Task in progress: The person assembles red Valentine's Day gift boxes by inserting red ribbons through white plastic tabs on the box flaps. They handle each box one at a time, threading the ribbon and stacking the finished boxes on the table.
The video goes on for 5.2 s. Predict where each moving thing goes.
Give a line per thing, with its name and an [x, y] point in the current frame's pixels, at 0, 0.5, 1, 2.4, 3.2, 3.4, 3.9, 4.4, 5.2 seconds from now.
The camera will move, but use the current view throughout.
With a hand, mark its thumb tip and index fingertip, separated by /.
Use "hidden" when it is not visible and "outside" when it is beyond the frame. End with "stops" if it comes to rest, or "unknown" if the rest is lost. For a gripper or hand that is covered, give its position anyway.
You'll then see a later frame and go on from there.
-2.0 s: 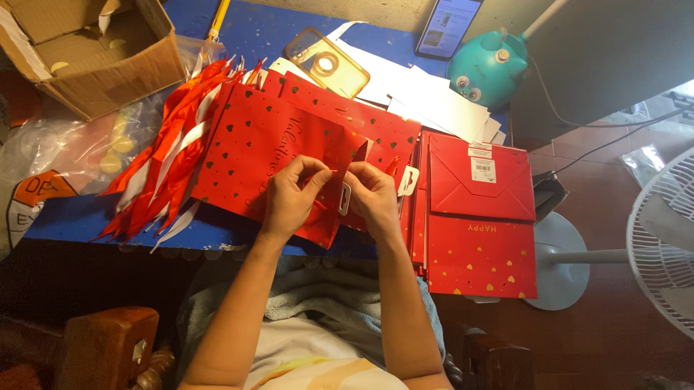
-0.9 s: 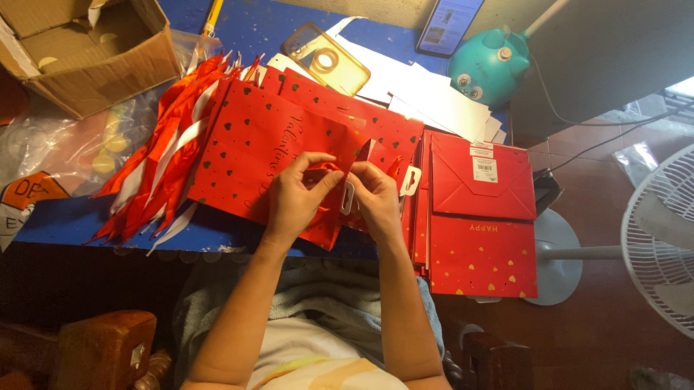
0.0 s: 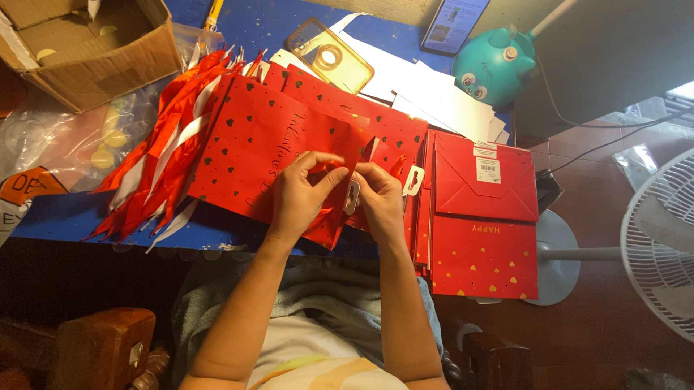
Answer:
red Valentine's gift bag with hearts: [282, 158] [279, 161] [281, 162] [279, 157] [290, 133] [298, 133] [299, 133] [296, 138] [298, 141]
red satin ribbon: [327, 168] [320, 169] [319, 169] [325, 165] [284, 162] [283, 159] [293, 158] [305, 153] [301, 153]
left hand: [343, 171]/[338, 160] [334, 168]/[328, 168] [330, 166]/[324, 168] [325, 157]/[325, 157] [340, 209]/[331, 187] [331, 179]/[323, 177] [349, 204]/[327, 161] [344, 195]/[320, 161] [321, 174]/[320, 170]
right hand: [352, 172]/[345, 170] [346, 173]/[342, 175] [345, 175]/[340, 176] [347, 165]/[340, 166] [375, 158]/[361, 142] [368, 186]/[348, 158] [358, 195]/[348, 169] [357, 196]/[350, 167] [337, 188]/[335, 175]

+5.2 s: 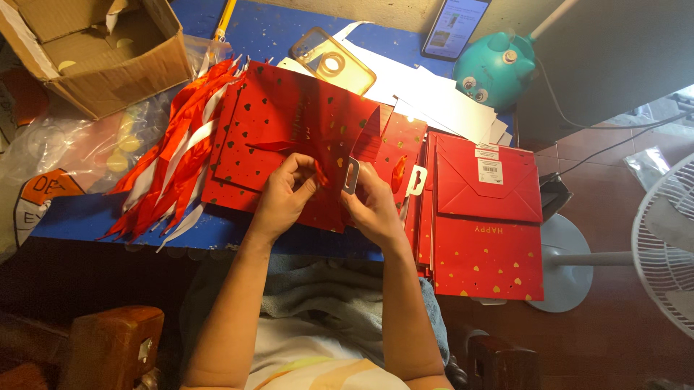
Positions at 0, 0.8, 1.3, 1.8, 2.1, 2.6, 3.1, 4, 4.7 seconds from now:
red satin ribbon: [304, 152] [311, 141] [299, 161] [273, 151] [247, 163] [266, 145] [269, 143] [267, 143] [271, 138]
left hand: [324, 174]/[323, 170] [343, 207]/[319, 158] [330, 179]/[330, 172] [284, 156]/[293, 156] [204, 137]/[187, 120] [348, 182]/[349, 170] [341, 187]/[338, 171] [334, 174]/[339, 170] [342, 181]/[344, 172]
right hand: [341, 188]/[338, 175] [352, 180]/[346, 167] [346, 186]/[349, 164] [349, 188]/[343, 176] [356, 183]/[353, 161] [362, 179]/[360, 156] [352, 178]/[353, 177] [344, 183]/[349, 169] [356, 182]/[355, 174]

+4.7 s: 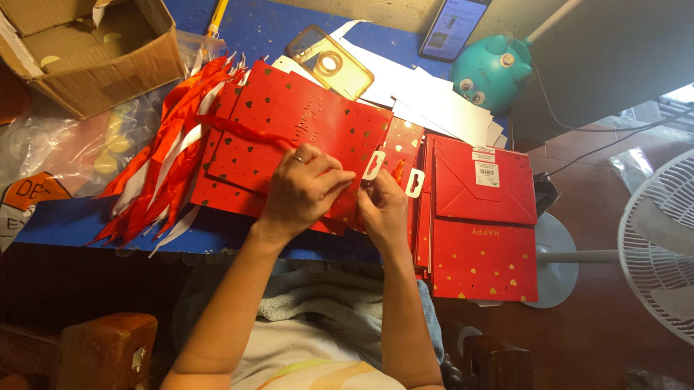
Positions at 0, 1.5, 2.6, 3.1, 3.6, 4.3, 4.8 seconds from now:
red satin ribbon: [273, 141] [275, 149] [280, 152] [285, 156] [296, 161] [312, 173] [325, 180]

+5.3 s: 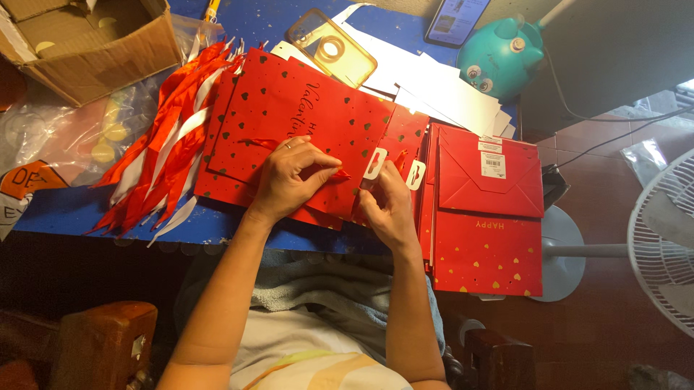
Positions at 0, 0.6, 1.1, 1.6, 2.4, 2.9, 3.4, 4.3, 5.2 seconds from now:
red satin ribbon: [331, 173] [335, 175] [340, 176] [341, 176] [342, 177] [349, 177] [353, 177] [346, 176] [343, 174]

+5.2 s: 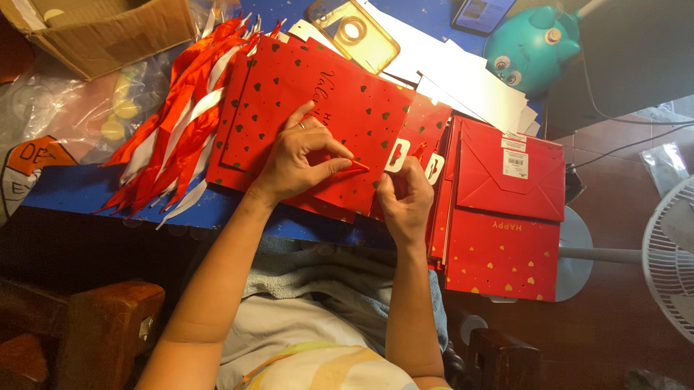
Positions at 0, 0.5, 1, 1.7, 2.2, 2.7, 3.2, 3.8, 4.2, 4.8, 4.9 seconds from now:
red satin ribbon: [362, 167] [360, 168] [360, 169] [363, 169] [423, 182] [449, 181] [438, 179] stops
right hand: [383, 175]/[382, 164] [379, 176]/[380, 162] [376, 175]/[375, 157] [378, 182]/[389, 153] [485, 179]/[498, 160] [382, 177]/[382, 162] [370, 174]/[369, 160] [383, 179]/[380, 165] [372, 178]/[377, 160] [376, 183]/[378, 163] [377, 183]/[377, 163]

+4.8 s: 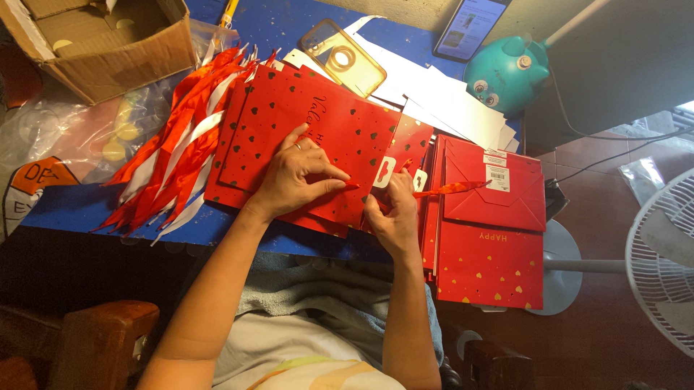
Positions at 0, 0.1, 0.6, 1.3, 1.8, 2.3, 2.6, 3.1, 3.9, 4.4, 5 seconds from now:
red Valentine's gift bag with hearts: [309, 147] [309, 147] [309, 147] [309, 146] [309, 144] [309, 145] [311, 147] [306, 144] [284, 169] [299, 162] [308, 170]
red satin ribbon: [426, 194] [426, 194] [426, 194] [427, 193] [427, 192] [426, 193] [430, 192] [334, 171] [145, 128] hidden hidden
left hand: [345, 188]/[345, 179] [345, 187]/[345, 179] [345, 188]/[344, 180] [346, 186]/[343, 181] [347, 186]/[343, 181] [354, 185]/[350, 180] [355, 187]/[352, 181] [362, 204]/[362, 167] [101, 170]/[103, 146] [327, 240]/[322, 179] [323, 197]/[326, 187]
right hand: [368, 198]/[369, 179] [369, 197]/[369, 179] [366, 195]/[365, 178] [363, 192]/[365, 176] [365, 192]/[366, 174] [365, 192]/[366, 177] [375, 194]/[378, 197] [391, 202]/[391, 192] [221, 81]/[226, 59] [355, 180]/[353, 154] [398, 206]/[400, 185]

